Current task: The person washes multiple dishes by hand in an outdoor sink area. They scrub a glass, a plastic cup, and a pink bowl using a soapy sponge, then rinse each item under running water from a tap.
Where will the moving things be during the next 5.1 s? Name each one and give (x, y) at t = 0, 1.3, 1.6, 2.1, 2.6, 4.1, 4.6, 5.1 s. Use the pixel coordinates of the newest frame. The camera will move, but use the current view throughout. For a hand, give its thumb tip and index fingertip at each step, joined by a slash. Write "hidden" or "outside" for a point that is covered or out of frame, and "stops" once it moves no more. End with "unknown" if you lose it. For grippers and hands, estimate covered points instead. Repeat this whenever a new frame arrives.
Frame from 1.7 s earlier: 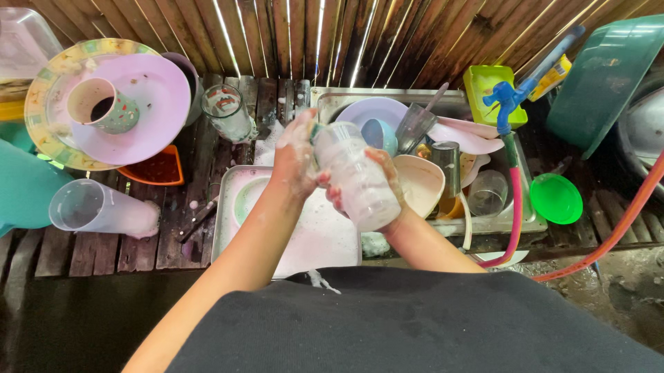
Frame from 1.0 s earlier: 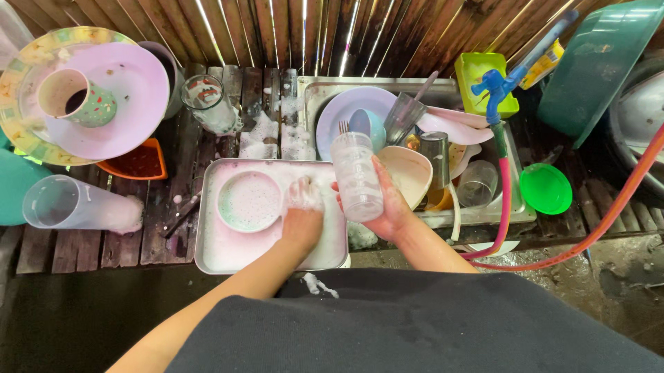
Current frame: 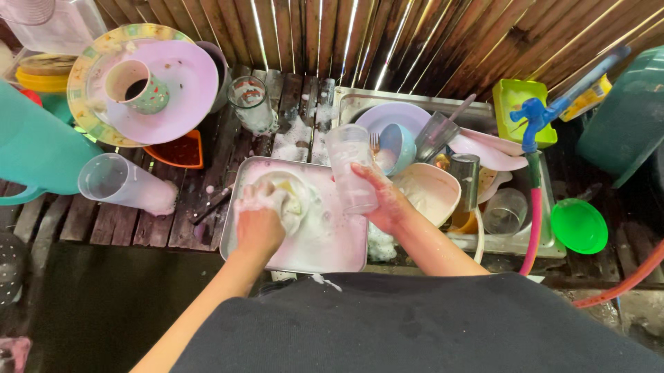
clear plastic cup: (352, 169) (324, 156) (318, 180) (317, 174) (328, 162) (334, 196) (338, 181) (341, 189)
yellow and green soapy sponge: (282, 197) (300, 92) (312, 125) (283, 145) (322, 157) (335, 141) (310, 144) (337, 142)
left hand: (286, 217)/(283, 199) (305, 93)/(307, 79) (315, 126)/(300, 128) (269, 122)/(284, 130) (338, 171)/(331, 147) (353, 136)/(340, 141) (306, 125)/(323, 140) (345, 160)/(346, 140)
right hand: (358, 166)/(346, 157) (327, 153)/(343, 116) (304, 203)/(318, 140) (322, 145)/(296, 151) (336, 142)/(316, 147) (324, 180)/(313, 177) (357, 146)/(322, 157) (346, 164)/(328, 157)

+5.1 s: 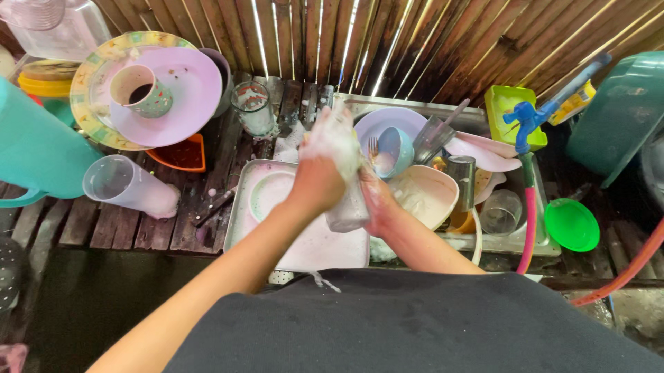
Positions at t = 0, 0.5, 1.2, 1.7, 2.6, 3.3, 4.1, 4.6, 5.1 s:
clear plastic cup: (345, 186) (338, 200) (325, 189) (339, 170) (336, 190) (339, 188) (358, 171) (346, 206) (342, 182)
yellow and green soapy sponge: (342, 140) (343, 152) (320, 140) (310, 146) (338, 141) (322, 128) (353, 129) (351, 159) (317, 123)
left hand: (350, 158)/(351, 138) (348, 152)/(338, 156) (322, 144)/(306, 145) (303, 124)/(317, 131) (344, 143)/(331, 143) (328, 119)/(320, 131) (365, 138)/(368, 118) (366, 161)/(356, 161) (329, 109)/(326, 126)
right hand: (350, 162)/(332, 156) (318, 189)/(324, 158) (300, 204)/(303, 170) (362, 137)/(323, 144) (316, 203)/(321, 175) (333, 176)/(327, 170) (380, 142)/(351, 143) (330, 186)/(331, 168) (339, 165)/(322, 161)

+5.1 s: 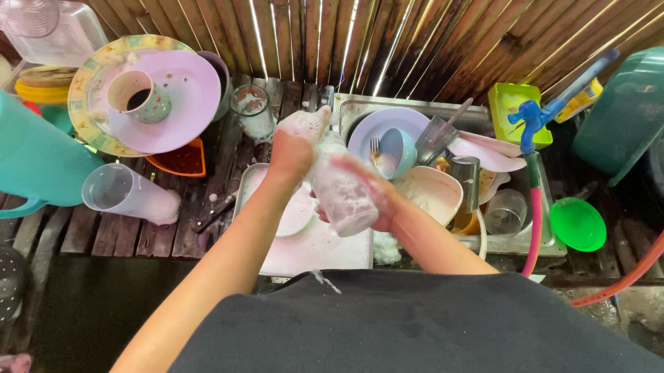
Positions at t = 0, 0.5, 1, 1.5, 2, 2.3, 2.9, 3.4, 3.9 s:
clear plastic cup: (340, 186) (361, 170) (348, 182) (358, 189) (352, 192) (362, 174) (370, 173) (352, 201) (347, 190)
yellow and green soapy sponge: (314, 126) (347, 145) (344, 131) (349, 133) (344, 125) (341, 124) (363, 130) (359, 146) (333, 125)
left hand: (325, 112)/(323, 128) (352, 142)/(350, 126) (356, 133)/(353, 130) (368, 126)/(365, 132) (354, 124)/(342, 131) (348, 117)/(350, 105) (372, 137)/(373, 132) (372, 145)/(357, 144) (352, 119)/(341, 126)
right hand: (337, 170)/(319, 165) (382, 138)/(360, 137) (361, 154)/(343, 147) (359, 168)/(335, 169) (336, 181)/(336, 169) (375, 143)/(365, 146) (387, 141)/(358, 138) (333, 189)/(338, 161) (341, 171)/(325, 172)

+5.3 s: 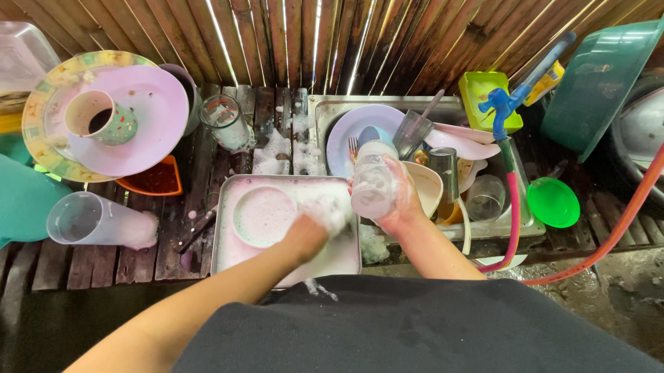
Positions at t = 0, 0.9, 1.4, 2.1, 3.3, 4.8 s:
clear plastic cup: (375, 179) (365, 168) (359, 163) (368, 143) (363, 168) (346, 145)
yellow and green soapy sponge: (330, 209) (332, 164) (334, 149) (355, 152) (324, 203) (335, 164)
left hand: (320, 233)/(326, 228) (332, 158)/(326, 150) (344, 156)/(345, 138) (357, 163)/(372, 133) (336, 224)/(330, 215) (358, 187)/(363, 163)
right hand: (389, 157)/(367, 154) (361, 144)/(347, 142) (348, 133)/(333, 135) (362, 110)/(348, 114) (364, 198)/(370, 153) (363, 107)/(347, 112)

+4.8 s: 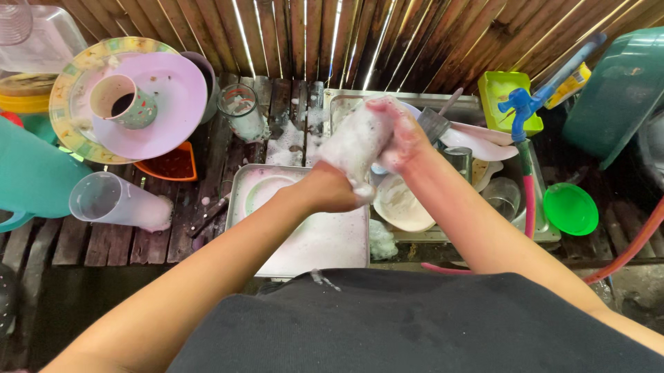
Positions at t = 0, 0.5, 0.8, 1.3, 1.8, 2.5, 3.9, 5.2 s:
clear plastic cup: (358, 140) (367, 134) (367, 147) (381, 143) (369, 154) (353, 175) (371, 170) (330, 171)
yellow and green soapy sponge: (345, 159) (346, 156) (349, 153) (380, 148) (353, 164) (314, 168) (339, 102) (329, 100)
left hand: (368, 182)/(374, 159) (367, 142)/(365, 145) (359, 167)/(371, 151) (370, 165)/(379, 140) (357, 200)/(357, 187) (332, 138)/(330, 152) (367, 99)/(364, 110) (352, 101)/(336, 105)
right hand: (377, 102)/(360, 107) (390, 107)/(373, 98) (382, 116)/(365, 126) (408, 120)/(393, 97) (382, 119)/(377, 122) (382, 147)/(338, 143) (388, 139)/(340, 140) (314, 161)/(312, 145)

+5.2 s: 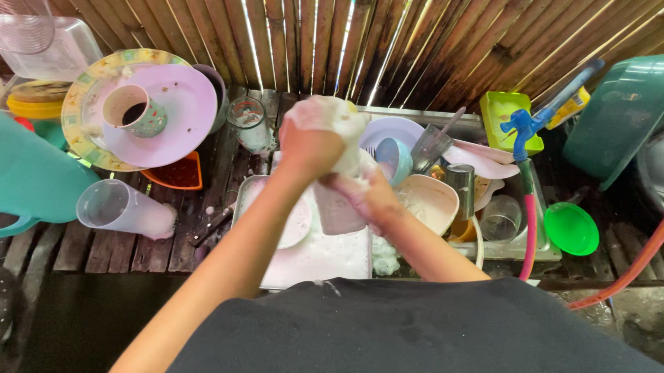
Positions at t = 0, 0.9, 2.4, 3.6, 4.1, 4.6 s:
clear plastic cup: (340, 184) (345, 183) (343, 138) (253, 92) (242, 94) (242, 94)
yellow and green soapy sponge: (342, 116) (327, 112) (327, 198) (249, 184) (284, 175) (341, 204)
left hand: (365, 118)/(349, 121) (321, 107)/(329, 117) (326, 162)/(347, 167) (242, 158)/(251, 173) (270, 153)/(282, 156) (347, 222)/(348, 203)
right hand: (326, 174)/(323, 158) (345, 162)/(323, 170) (317, 165)/(363, 123) (245, 120)/(262, 79) (314, 169)/(314, 160) (393, 201)/(418, 189)

